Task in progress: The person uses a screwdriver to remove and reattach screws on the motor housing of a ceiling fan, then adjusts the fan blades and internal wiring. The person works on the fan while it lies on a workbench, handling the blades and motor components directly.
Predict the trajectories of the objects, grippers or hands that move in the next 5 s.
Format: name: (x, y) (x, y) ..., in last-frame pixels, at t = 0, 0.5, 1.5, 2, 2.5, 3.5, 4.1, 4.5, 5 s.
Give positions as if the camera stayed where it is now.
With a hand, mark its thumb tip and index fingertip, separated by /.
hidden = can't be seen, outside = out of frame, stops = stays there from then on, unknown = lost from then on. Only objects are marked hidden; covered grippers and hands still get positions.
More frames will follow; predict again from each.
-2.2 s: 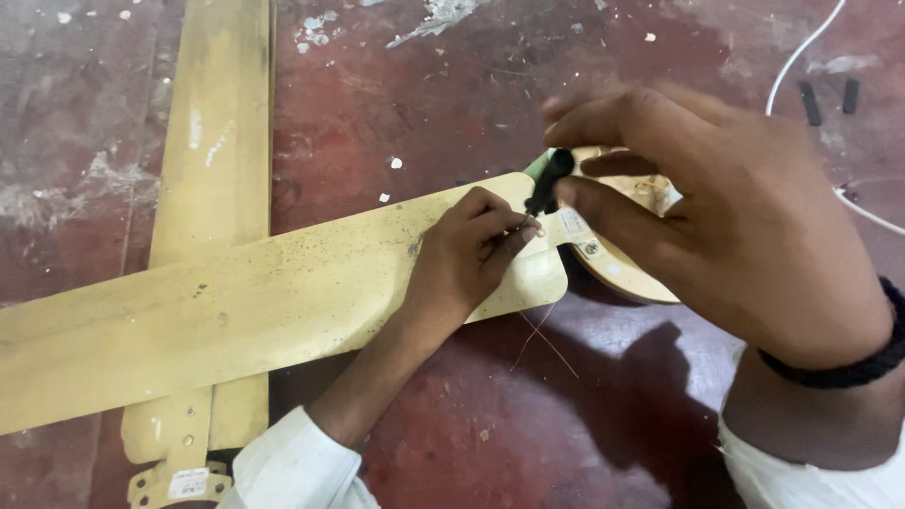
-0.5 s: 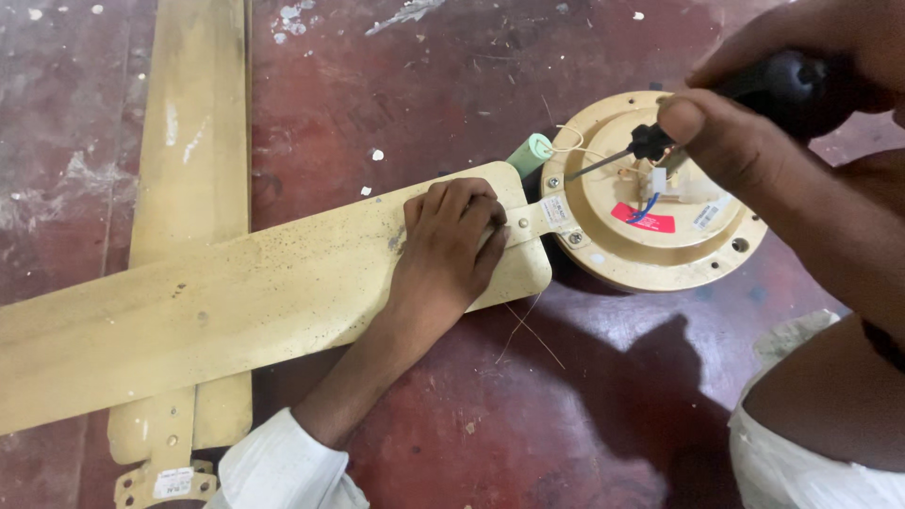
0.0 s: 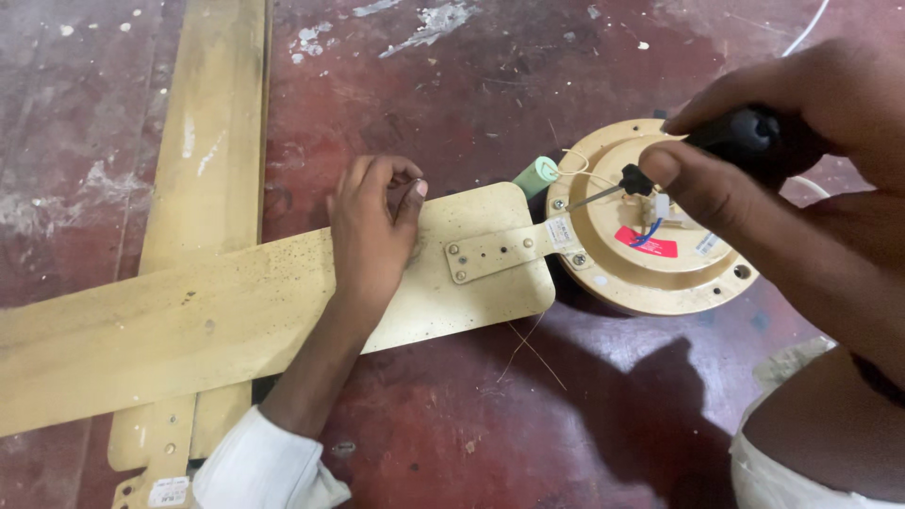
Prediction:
black-handled screwdriver: (662, 170) (662, 170) (630, 156) (589, 135) (533, 125) hidden (601, 153) (601, 153) (592, 157)
left hand: (423, 189)/(414, 177) (433, 191)/(429, 164) (575, 262)/(552, 198) (577, 259)/(555, 198) (574, 266)/(552, 204) (573, 199)/(576, 185) (576, 196)/(573, 197) (574, 198)/(572, 193) (573, 203)/(572, 189)
right hand: (674, 187)/(714, 133) (672, 180)/(704, 122) (625, 144)/(683, 128) (561, 123)/(593, 114) (505, 144)/(506, 126) (571, 62)/(620, 120) (590, 56)/(589, 85) (641, 54)/(622, 121) (658, 41)/(684, 114)

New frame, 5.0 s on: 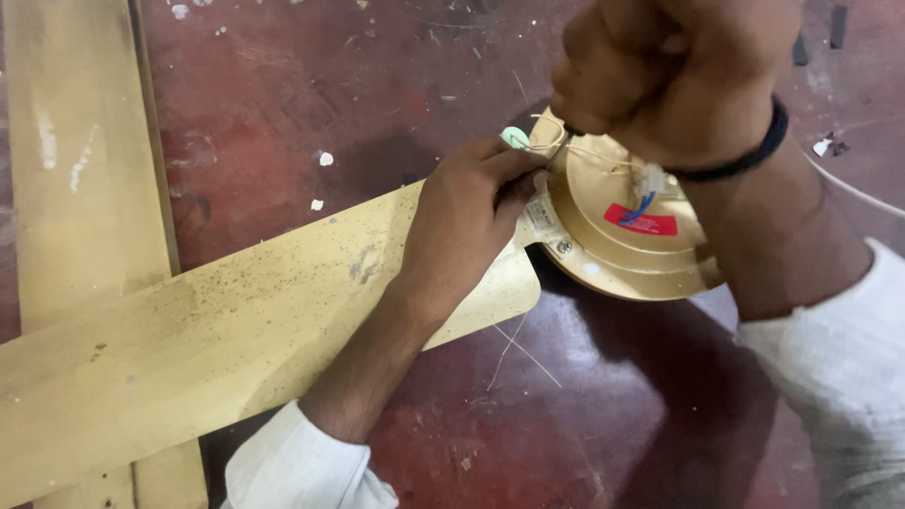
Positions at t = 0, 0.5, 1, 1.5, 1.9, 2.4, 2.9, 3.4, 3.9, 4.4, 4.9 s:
black-handled screwdriver: (571, 127) (583, 93) (593, 73) (563, 105) (590, 93) (638, 91) (631, 118) (631, 140) (655, 137) stops
small metal screw: hidden hidden hidden hidden hidden (549, 175) (549, 178) hidden hidden hidden (498, 184)
left hand: (543, 177)/(541, 159) (554, 165)/(541, 163) (546, 170)/(543, 163) (550, 178)/(533, 179) (556, 175)/(542, 175) (531, 185)/(543, 162) (525, 186)/(533, 169) (521, 191)/(535, 170) (537, 179)/(533, 171) (508, 193)/(510, 174) (483, 180)/(499, 153)
right hand: outside/(685, 69) (515, 66)/(586, 32) (542, 80)/outside (558, 128)/(550, 77) (576, 119)/(581, 55) (628, 97)/(660, 31) (623, 145)/(651, 75) (650, 128)/(654, 97) (665, 113)/(666, 91) (674, 121)/(678, 83) (677, 124)/(678, 81)

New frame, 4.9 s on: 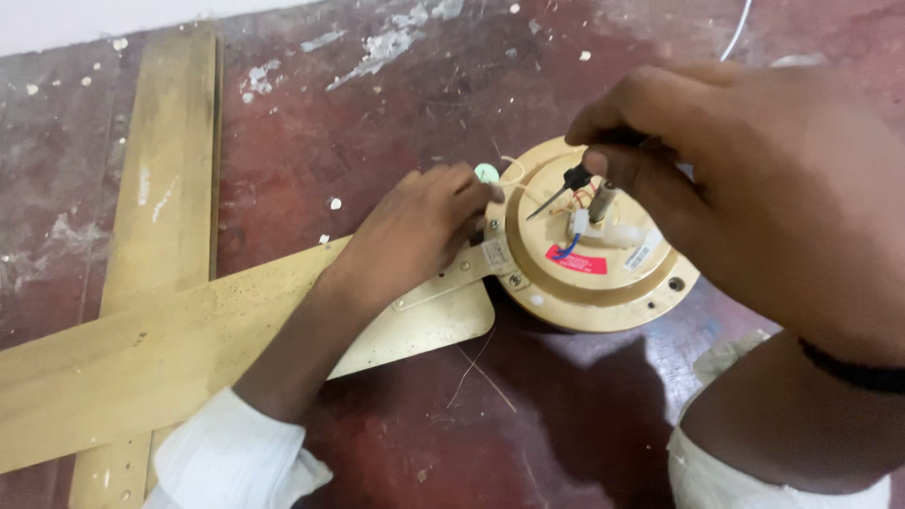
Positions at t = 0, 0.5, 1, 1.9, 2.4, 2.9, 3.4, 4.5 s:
black-handled screwdriver: (585, 170) (592, 168) (589, 188) (579, 197) (582, 200) (581, 198) (588, 187) (582, 200)
left hand: (480, 222)/(492, 199) (481, 229)/(495, 214) (501, 216)/(494, 210) (506, 227)/(489, 211) (508, 233)/(500, 218) (497, 231)/(501, 215) (507, 218)/(490, 204) (496, 228)/(475, 220)
right hand: (597, 162)/(597, 130) (602, 146)/(601, 117) (594, 169)/(598, 127) (586, 178)/(587, 143) (589, 178)/(587, 145) (587, 173)/(587, 134) (596, 164)/(595, 122) (588, 179)/(586, 145)

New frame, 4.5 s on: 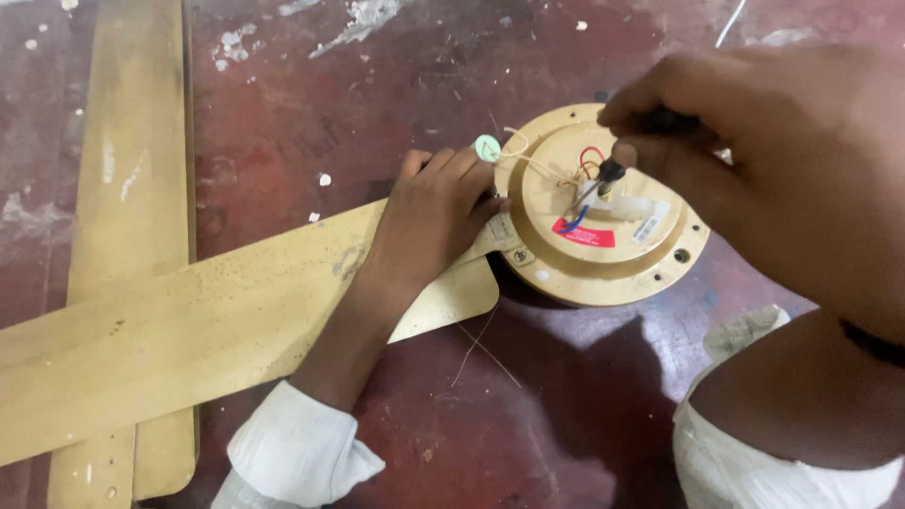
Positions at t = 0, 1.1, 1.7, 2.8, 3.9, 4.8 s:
black-handled screwdriver: (615, 165) (572, 157) (579, 152) (558, 144) (530, 134) (544, 134)
left hand: (503, 203)/(481, 194) (494, 202)/(508, 173) stops
right hand: (624, 142)/(622, 105) (588, 130)/(590, 100) (586, 128)/(581, 103) (572, 125)/(573, 91) (558, 121)/(572, 89) (536, 106)/(567, 69)

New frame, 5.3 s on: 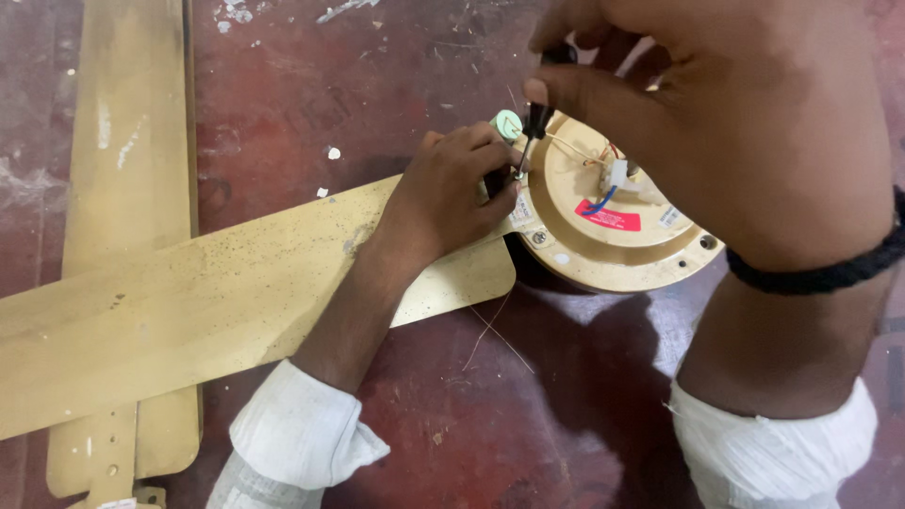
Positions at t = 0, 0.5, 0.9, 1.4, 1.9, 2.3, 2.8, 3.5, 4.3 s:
black-handled screwdriver: (539, 113) (541, 112) (543, 112) (582, 87) (592, 90) (589, 108) (592, 105) (603, 104) (604, 102)
left hand: (513, 190)/(507, 171) (516, 189)/(519, 162) (517, 187)/(518, 163) (531, 186)/(511, 168) (518, 183)/(519, 167) (519, 188)/(521, 158) (528, 185)/(511, 170) (532, 180)/(514, 170) (534, 173)/(515, 160)
right hand: (554, 76)/(570, 36) (570, 93)/(567, 45) (557, 84)/(571, 49) (638, 43)/(653, 12) (632, 27)/(653, 3) (638, 49)/(648, 20) (641, 49)/(647, 28) (627, 44)/(646, 29) (632, 50)/(647, 31)

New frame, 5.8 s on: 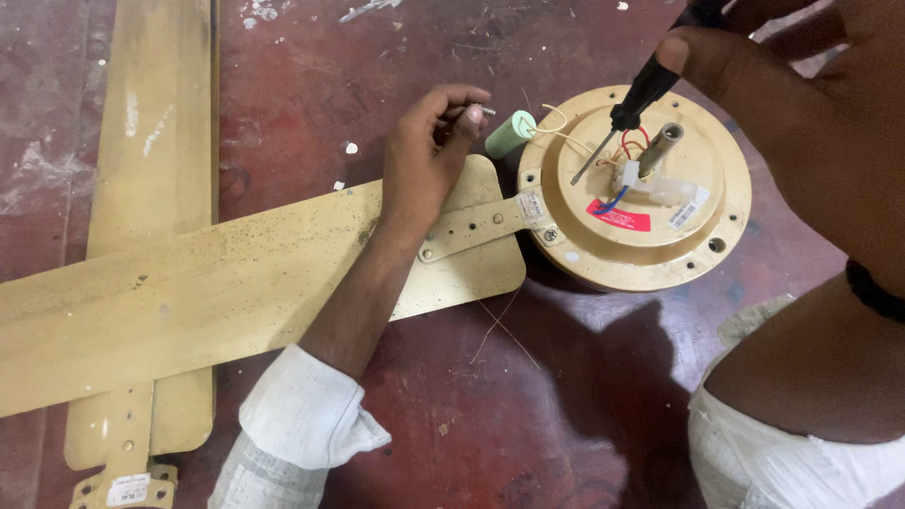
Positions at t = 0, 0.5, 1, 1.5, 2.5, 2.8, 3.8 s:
black-handled screwdriver: (633, 105) (617, 117) (610, 143) (544, 255) (564, 254) (564, 252) (590, 255)
small metal screw: (485, 110) (498, 118) (506, 125) (500, 123) (504, 138) (505, 138) (491, 111)
left hand: (481, 110)/(485, 98) (493, 121)/(499, 106) (511, 135)/(501, 120) (512, 139)/(499, 118) (517, 145)/(501, 127) (519, 148)/(507, 132) (488, 117)/(489, 102)
right hand: (670, 46)/(687, 13) (654, 65)/(669, 26) (660, 158)/(693, 123) (575, 321)/(593, 302) (599, 302)/(614, 286) (595, 299)/(610, 281) (625, 299)/(651, 285)

